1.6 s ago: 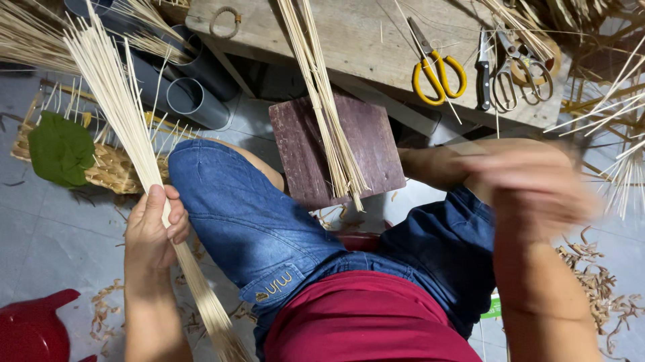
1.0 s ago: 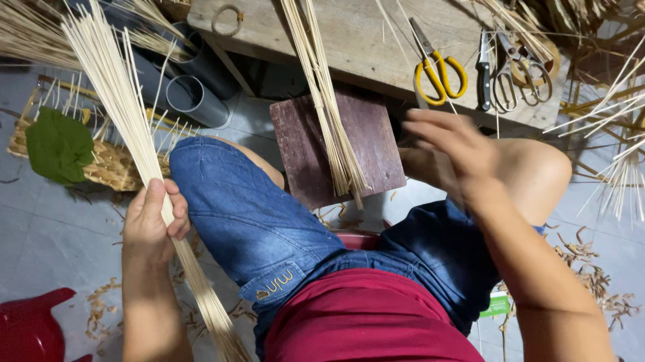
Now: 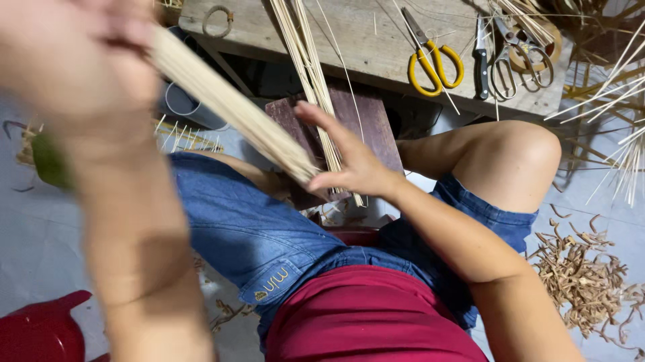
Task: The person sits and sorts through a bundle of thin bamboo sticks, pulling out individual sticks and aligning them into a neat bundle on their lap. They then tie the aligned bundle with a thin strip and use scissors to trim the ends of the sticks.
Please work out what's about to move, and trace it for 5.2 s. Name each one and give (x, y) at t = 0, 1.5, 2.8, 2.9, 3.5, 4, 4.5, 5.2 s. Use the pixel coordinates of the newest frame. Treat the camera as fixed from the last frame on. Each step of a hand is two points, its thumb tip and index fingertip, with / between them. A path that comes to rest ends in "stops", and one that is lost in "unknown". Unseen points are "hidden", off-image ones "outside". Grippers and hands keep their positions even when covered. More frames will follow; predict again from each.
large bundle of bamboo sticks: hidden (327, 56) (343, 91) (344, 94) (336, 82) (322, 81) (355, 87) (388, 62)
single bamboo stick: hidden (426, 65) (368, 107) (365, 103) (355, 90) (436, 95) (383, 56) (372, 12)
right hand: (311, 179)/(310, 110) (437, 103)/(442, 104) (391, 164)/(390, 165) (389, 166)/(388, 167) (386, 172)/(385, 173) (425, 134)/(425, 133) (389, 125)/(388, 124) (380, 33)/(368, 59)

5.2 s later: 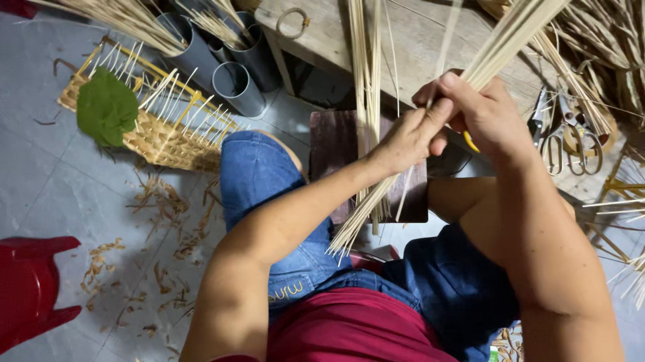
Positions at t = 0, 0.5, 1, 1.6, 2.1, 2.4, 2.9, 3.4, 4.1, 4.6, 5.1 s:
large bundle of bamboo sticks: (443, 106) (518, 124) (508, 162) (512, 184) (512, 185) (526, 174) (530, 138) (508, 112) (490, 124) (478, 129) (497, 114)
tied bundle of bamboo sticks: (368, 96) (368, 96) (368, 96) (368, 96) (368, 96) (368, 96) (368, 96) (359, 101) (363, 115) (373, 109) (375, 102)
thin curved bamboo strip: (394, 60) (394, 60) (394, 60) (394, 60) (394, 60) (394, 60) (394, 60) (394, 60) (394, 60) (403, 91) (405, 74)
single bamboo stick: (443, 55) (234, 62) (57, 30) (111, 23) hidden hidden hidden hidden hidden hidden hidden
left hand: (444, 103)/(447, 135) outside/(214, 24) outside/(95, 6) (129, 8)/(128, 14) (124, 2)/(111, 2) (113, 11)/outside (351, 81)/(348, 78) (357, 92)/(355, 92) (384, 87)/(350, 95) (383, 103)/(387, 109) (390, 122)/(394, 126)
right hand: (447, 78)/(426, 98) (606, 67)/(585, 94) (592, 114)/(579, 134) (593, 138)/(583, 156) (592, 139)/(583, 156) (610, 134)/(603, 153) (617, 63)/(581, 95) (518, 62)/(501, 75) (493, 74)/(478, 84) (480, 77)/(469, 80) (527, 37)/(521, 43)

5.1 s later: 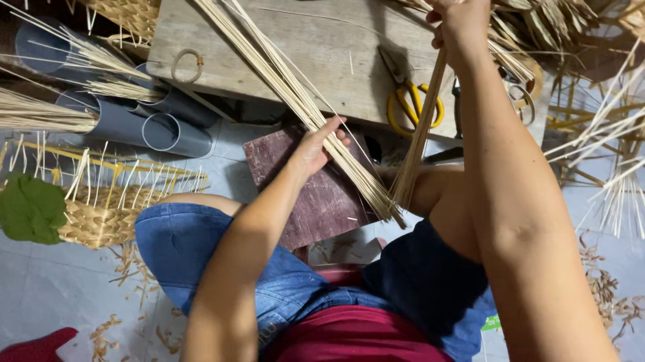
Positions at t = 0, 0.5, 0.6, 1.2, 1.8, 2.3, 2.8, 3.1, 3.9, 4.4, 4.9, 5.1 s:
large bundle of bamboo sticks: (435, 80) (430, 70) (432, 71) (449, 67) (426, 80) (468, 87) (513, 81) (479, 85) (442, 70) (420, 62) (405, 57) (409, 44)
tied bundle of bamboo sticks: (307, 111) (305, 105) (301, 105) (288, 108) (281, 124) stops
slim bundle of bamboo sticks: (499, 55) (467, 33) (459, 35) (461, 35) (420, 50) (488, 61) (491, 59) (447, 74) (415, 73) (422, 55) hidden hidden
left hand: (337, 121)/(343, 122) (348, 126)/(351, 133) (346, 124)/(349, 131) (312, 115)/(307, 111) (347, 65)/(338, 32) (327, 51)/(337, 48) (268, 29)/(285, 23) (330, 49)/(303, 28) (388, 124)/(398, 109) (379, 133)/(387, 104) (380, 131)/(386, 103) (390, 122)/(381, 105)
right hand: outside/(435, 4) (420, 18)/(431, 4) (428, 20)/(433, 21) (443, 12)/(449, 22) (409, 23)/(411, 23) outside/(502, 23) outside/(571, 15) (474, 24)/(479, 27) (455, 4)/outside (412, 50)/(384, 48) (375, 83)/(370, 77) (367, 86)/(367, 77)

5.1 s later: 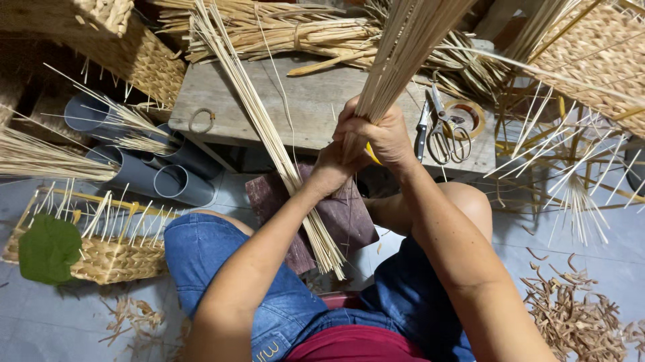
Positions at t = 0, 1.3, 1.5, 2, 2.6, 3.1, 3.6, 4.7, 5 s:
large bundle of bamboo sticks: (378, 96) (346, 149) (297, 166) (261, 216) (227, 226) (79, 242) (82, 273) (184, 257) (185, 256)
long thin bamboo stick: hidden hidden hidden hidden (324, 146) (298, 152) hidden hidden hidden
left hand: (372, 159)/(363, 147) (265, 227)/(247, 224) (207, 252)/(186, 250) (250, 244)/(254, 256) (201, 274)/(204, 289) (79, 279)/(91, 286) (72, 247)/(99, 258) (148, 185)/(168, 199) (155, 179)/(180, 193)
right hand: (347, 125)/(347, 119) (456, 64)/(428, 78) (369, 95)/(362, 107) (283, 170)/(276, 171) (379, 103)/(365, 93) (486, 54)/(479, 61) (553, 71)/(537, 61) (358, 232)/(352, 218) (339, 220)/(342, 215)

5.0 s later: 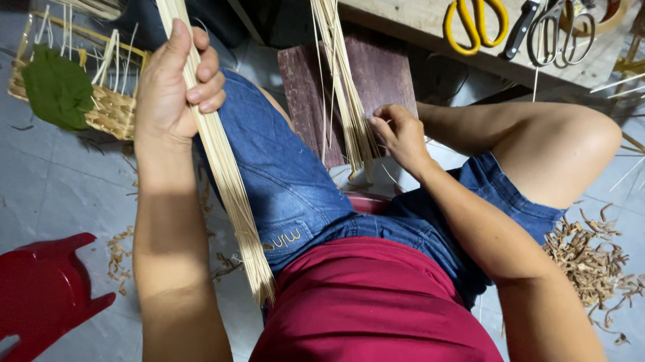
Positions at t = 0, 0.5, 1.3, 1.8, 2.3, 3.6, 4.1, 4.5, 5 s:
single bamboo stick: hidden hidden hidden hidden (364, 46) (352, 58) (348, 45) (348, 53) hidden
left hand: (169, 21)/(200, 48) (177, 31)/(208, 52) (177, 32)/(208, 53) (183, 35)/(213, 53) (180, 34)/(213, 53) (160, 35)/(191, 66) (176, 36)/(209, 54) (178, 37)/(209, 54) (187, 39)/(216, 54)
right hand: (374, 120)/(378, 116) (324, 100)/(341, 95) (320, 88)/(337, 80) (328, 72)/(336, 68) (362, 44)/(367, 49) (353, 57)/(359, 61) (353, 58)/(361, 64) (352, 69)/(357, 73) (358, 59)/(365, 57)

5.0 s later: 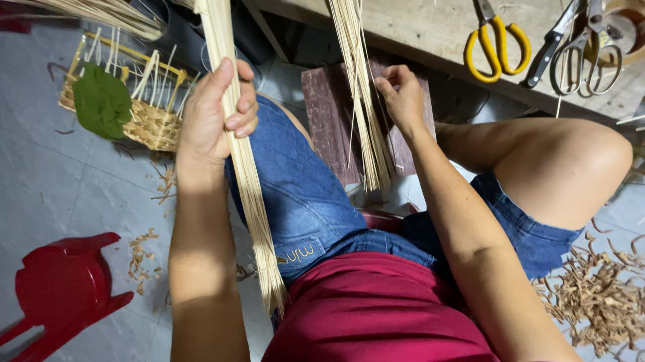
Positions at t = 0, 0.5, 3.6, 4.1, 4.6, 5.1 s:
large bundle of bamboo sticks: (238, 141) (253, 101) (346, 92) (351, 92) (322, 97) (350, 98)
single pale bamboo stick: hidden hidden outside (412, 17) (481, 132) (384, 83)
left hand: (219, 61)/(245, 75) (266, 93)/(277, 98) (399, 12)/(393, 22) (390, 22)/(391, 26) outside/(357, 8) (393, 37)/(393, 30)
right hand: (379, 79)/(386, 77) (411, 8)/outside outside outside outside outside/(407, 6)

